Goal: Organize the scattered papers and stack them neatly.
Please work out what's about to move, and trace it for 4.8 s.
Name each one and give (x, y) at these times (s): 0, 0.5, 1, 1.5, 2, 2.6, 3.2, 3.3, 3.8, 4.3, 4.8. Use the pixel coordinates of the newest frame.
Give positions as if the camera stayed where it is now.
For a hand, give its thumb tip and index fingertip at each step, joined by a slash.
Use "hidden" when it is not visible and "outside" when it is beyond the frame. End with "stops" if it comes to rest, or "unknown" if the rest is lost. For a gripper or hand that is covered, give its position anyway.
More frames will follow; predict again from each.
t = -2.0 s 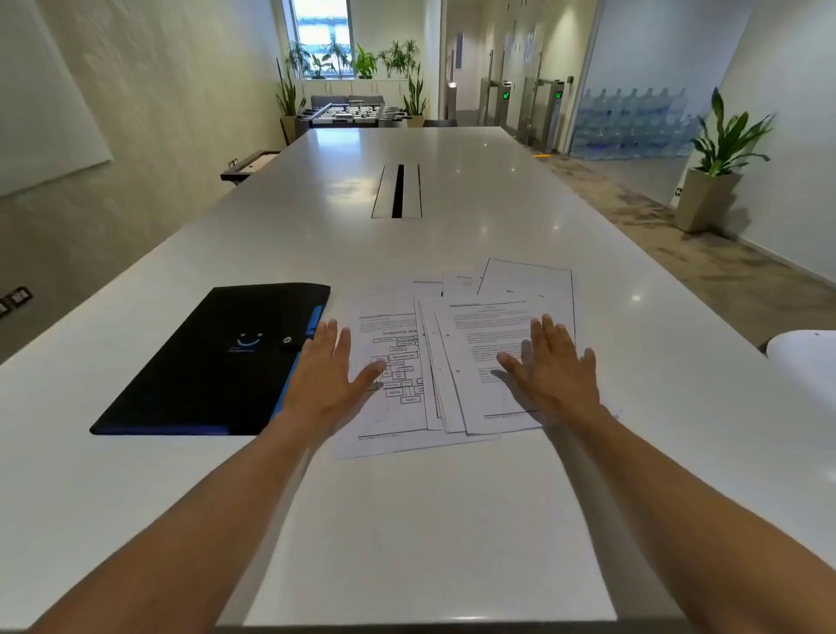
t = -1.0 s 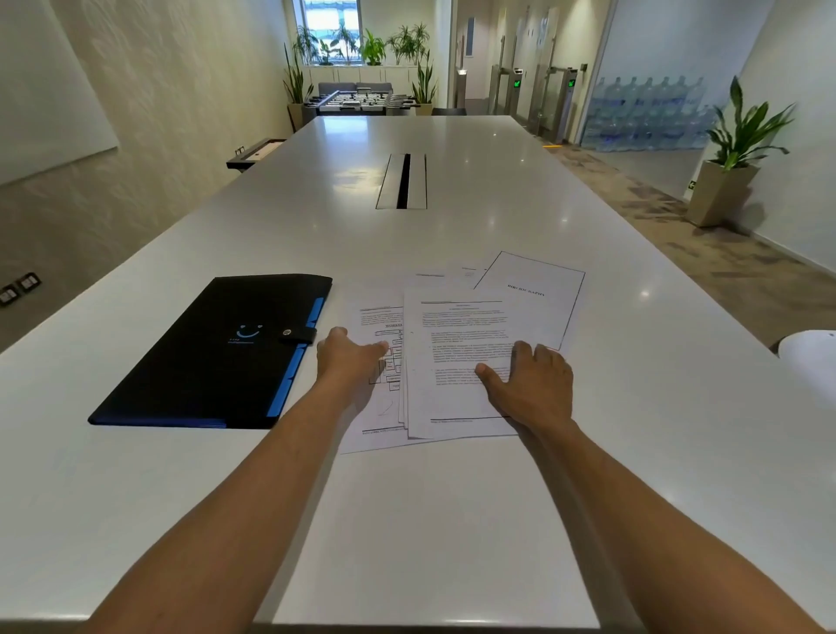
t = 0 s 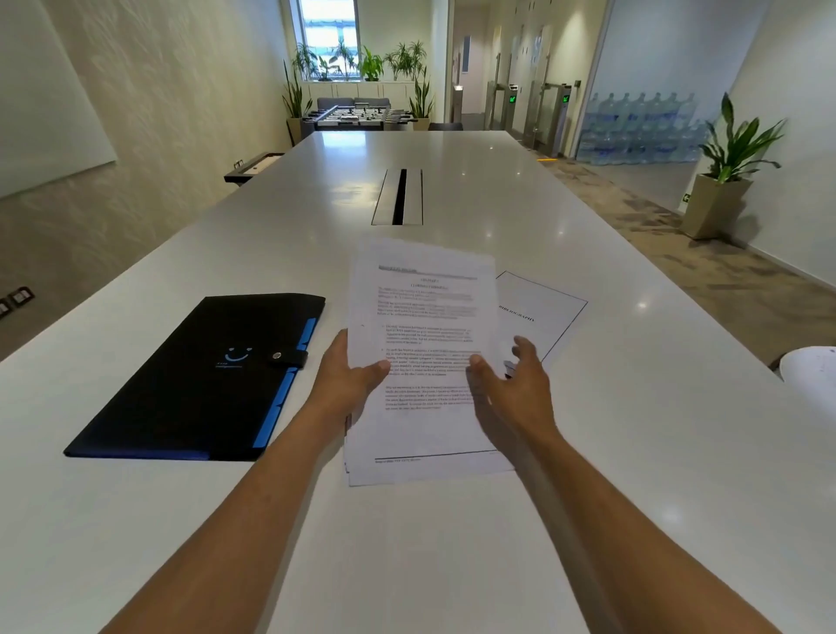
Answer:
stack of printed white papers: (428, 356) (447, 265) (445, 302) (496, 322) (489, 351) (461, 374) (445, 386) (447, 386) (446, 387) (443, 328) (446, 268)
left hand: (391, 364)/(379, 331) (384, 286)/(365, 258) (392, 312)/(367, 283) (368, 327)/(343, 322) (363, 338)/(331, 333) (368, 329)/(357, 338) (394, 346)/(377, 340) (401, 351)/(381, 340) (405, 360)/(392, 330) (397, 311)/(378, 270) (405, 239)/(370, 194)
right hand: (475, 354)/(513, 337) (495, 286)/(507, 257) (489, 330)/(498, 301) (537, 337)/(547, 316) (547, 352)/(555, 345) (516, 356)/(516, 340) (495, 365)/(495, 348) (494, 365)/(497, 347) (490, 364)/(498, 343) (496, 290)/(501, 274) (492, 237)/(517, 196)

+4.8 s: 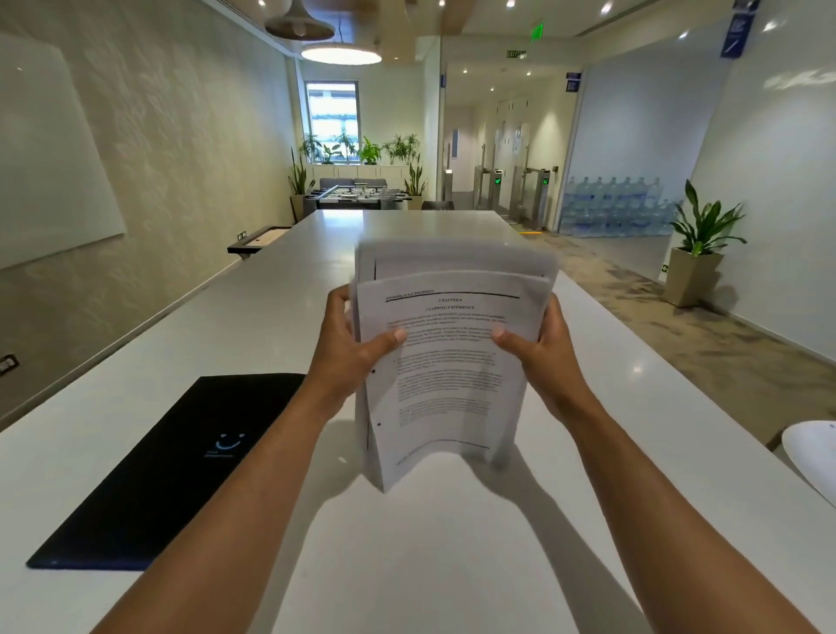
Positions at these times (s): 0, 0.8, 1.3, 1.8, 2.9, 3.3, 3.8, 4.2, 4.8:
stack of printed white papers: (447, 359) (447, 377) (447, 373) (442, 367) (440, 342) (448, 357) (461, 372) (453, 371) (452, 384)
left hand: (408, 333)/(374, 290) (402, 382)/(394, 361) (387, 377)/(385, 361) (391, 385)/(378, 366) (412, 378)/(386, 354) (420, 391)/(407, 369) (384, 365)/(321, 338) (380, 359)/(363, 343) (385, 362)/(372, 322)
right hand: (491, 331)/(513, 292) (486, 393)/(496, 360) (495, 403)/(500, 375) (491, 418)/(495, 386) (522, 398)/(549, 405) (510, 395)/(525, 378) (533, 366)/(536, 354) (525, 368)/(529, 352) (522, 364)/(537, 332)

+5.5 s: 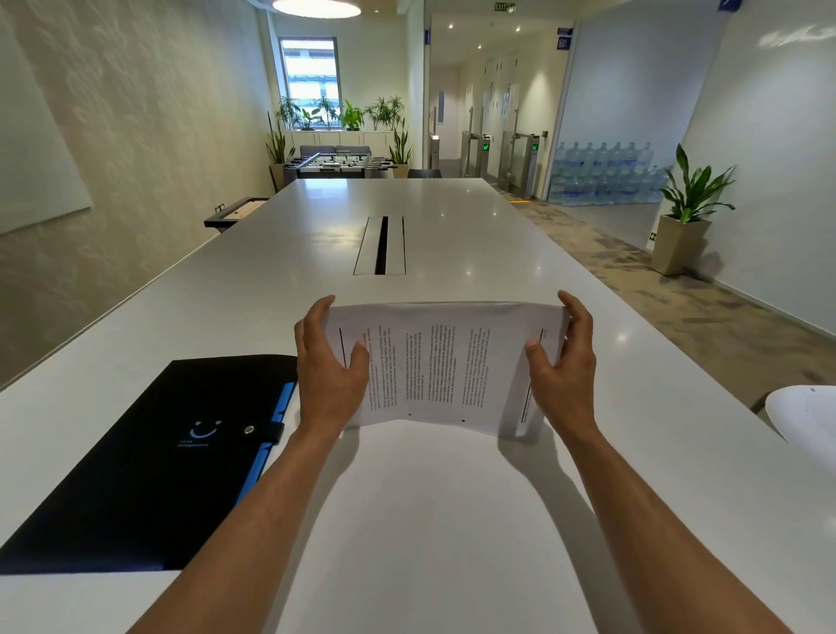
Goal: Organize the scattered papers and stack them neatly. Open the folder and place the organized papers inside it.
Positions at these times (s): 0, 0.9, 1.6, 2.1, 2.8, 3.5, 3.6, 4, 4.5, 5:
stack of printed white papers: (441, 366) (452, 343) (411, 318) (433, 322) (430, 345) (426, 371) (427, 394) (425, 436) (428, 446) (428, 446)
left hand: (359, 341)/(329, 295) (346, 339)/(342, 326) (376, 325)/(354, 308) (380, 304)/(366, 287) (379, 348)/(368, 325) (382, 364)/(366, 347) (384, 376)/(367, 359) (380, 416)/(361, 388) (376, 426)/(380, 408) (307, 402)/(311, 389)
right hand: (530, 335)/(560, 292) (538, 375)/(539, 353) (463, 405)/(472, 378) (484, 340)/(497, 311) (477, 366)/(484, 333) (469, 384)/(486, 355) (469, 398)/(485, 364) (471, 427)/(489, 383) (476, 441)/(486, 425) (388, 409)/(391, 392)

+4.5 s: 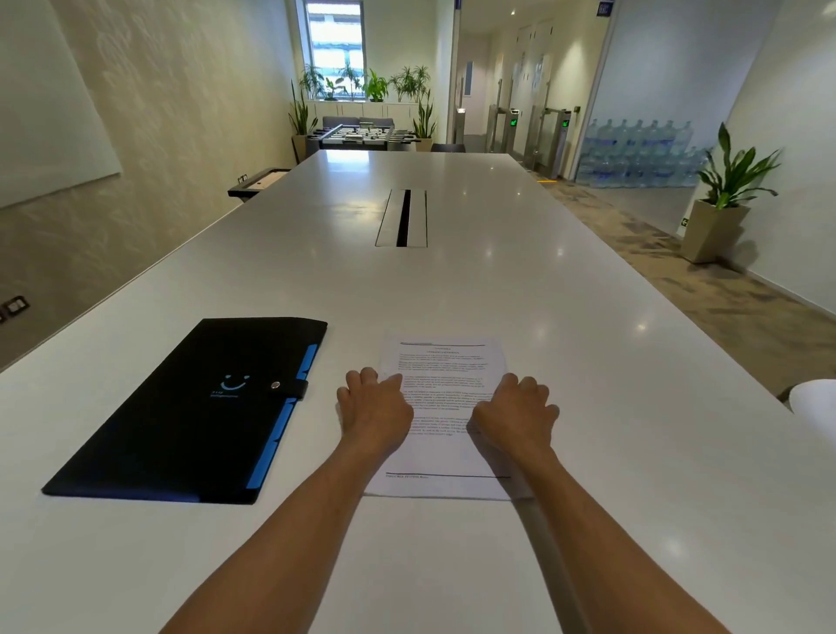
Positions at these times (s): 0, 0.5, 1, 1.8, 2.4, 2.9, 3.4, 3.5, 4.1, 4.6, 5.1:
black folder with blue dividers: (206, 404) (206, 404) (201, 409) (225, 411) (226, 413) (224, 412) (222, 411) (222, 411) (217, 399) (226, 395) (261, 395)
left hand: (395, 389)/(399, 373) (331, 363)/(334, 350) (257, 395)/(257, 368) (277, 389)/(277, 373) (275, 395)/(277, 371) (288, 386)/(279, 371) (317, 400)/(307, 365) (319, 404)/(314, 371) (312, 352)/(269, 333) (298, 384)/(249, 309) (279, 347)/(286, 293)
right hand: (492, 409)/(502, 395) (408, 373)/(411, 357) (277, 401)/(287, 392) (287, 387)/(308, 393) (283, 392)/(311, 393) (302, 376)/(311, 374) (332, 378)/(334, 369) (336, 375)/(335, 368) (344, 367)/(338, 359) (345, 359)/(338, 351) (367, 367)/(356, 355)

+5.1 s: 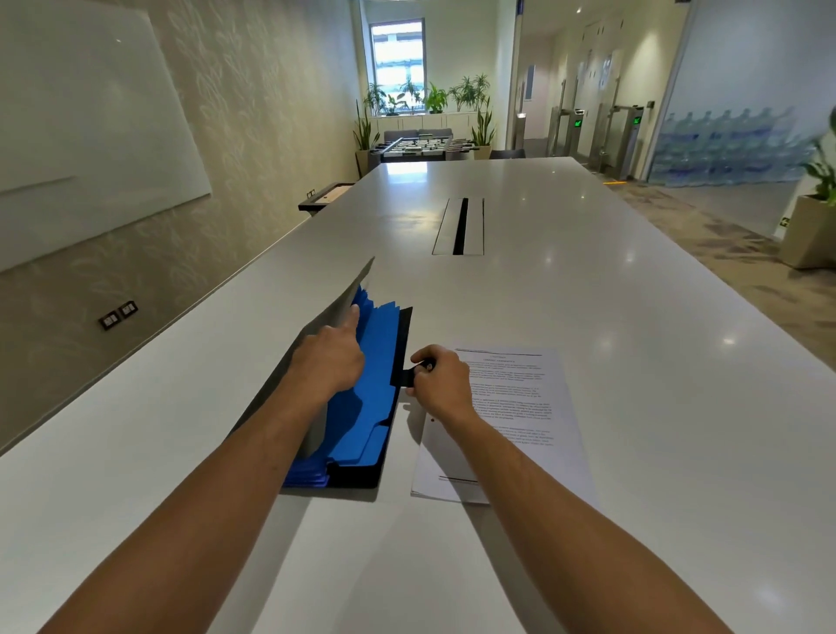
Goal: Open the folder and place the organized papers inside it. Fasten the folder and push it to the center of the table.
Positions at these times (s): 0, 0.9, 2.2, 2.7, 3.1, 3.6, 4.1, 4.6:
stack of printed white papers: (503, 418) (499, 419) (512, 367) (456, 340) (432, 377) (438, 390) (453, 408) hidden
black folder with blue dividers: (327, 392) (333, 402) (328, 403) (331, 397) (333, 393) (399, 396) (399, 404) (404, 408)
left hand: (343, 349)/(350, 299) (433, 417)/(393, 394) (390, 388)/(383, 380) (388, 369)/(387, 368) (398, 368)/(391, 370) (443, 352)/(430, 353) (448, 371)/(451, 342) (478, 395)/(460, 399)
right hand: (423, 371)/(413, 360) (549, 395)/(574, 399) (559, 363)/(566, 344) (495, 328)/(502, 313) (449, 352)/(462, 336) (415, 379)/(432, 361) (469, 370)/(485, 354) (481, 389)/(487, 372)

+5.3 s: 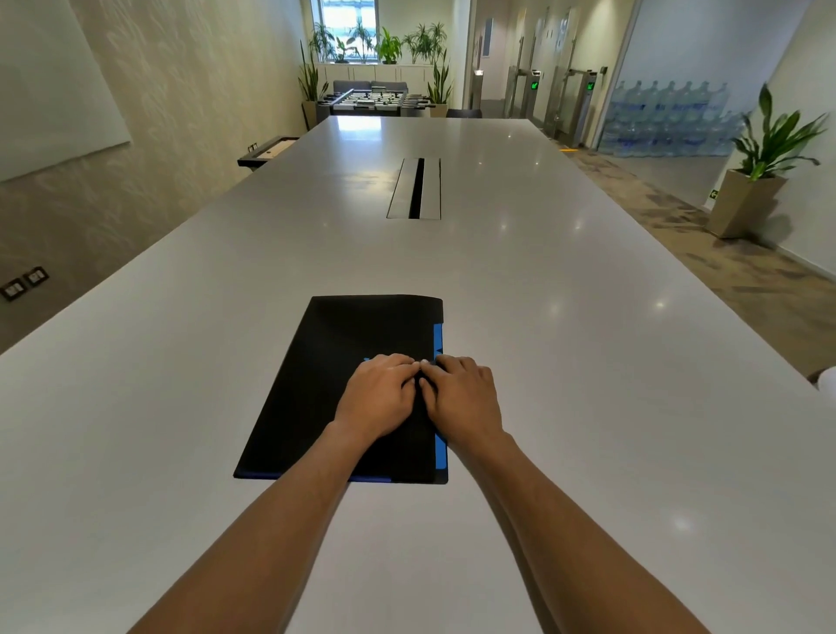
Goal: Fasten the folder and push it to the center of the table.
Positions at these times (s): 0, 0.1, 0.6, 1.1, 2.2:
black folder with blue dividers: (355, 384) (355, 384) (356, 383) (376, 378) (394, 267)
left hand: (415, 372)/(421, 360) (416, 373)/(422, 362) (393, 361)/(401, 349) (346, 353)/(309, 333) (342, 276)/(325, 259)
right hand: (424, 374)/(422, 364) (424, 374)/(422, 364) (427, 376)/(435, 362) (423, 384)/(451, 380) (434, 296)/(463, 263)

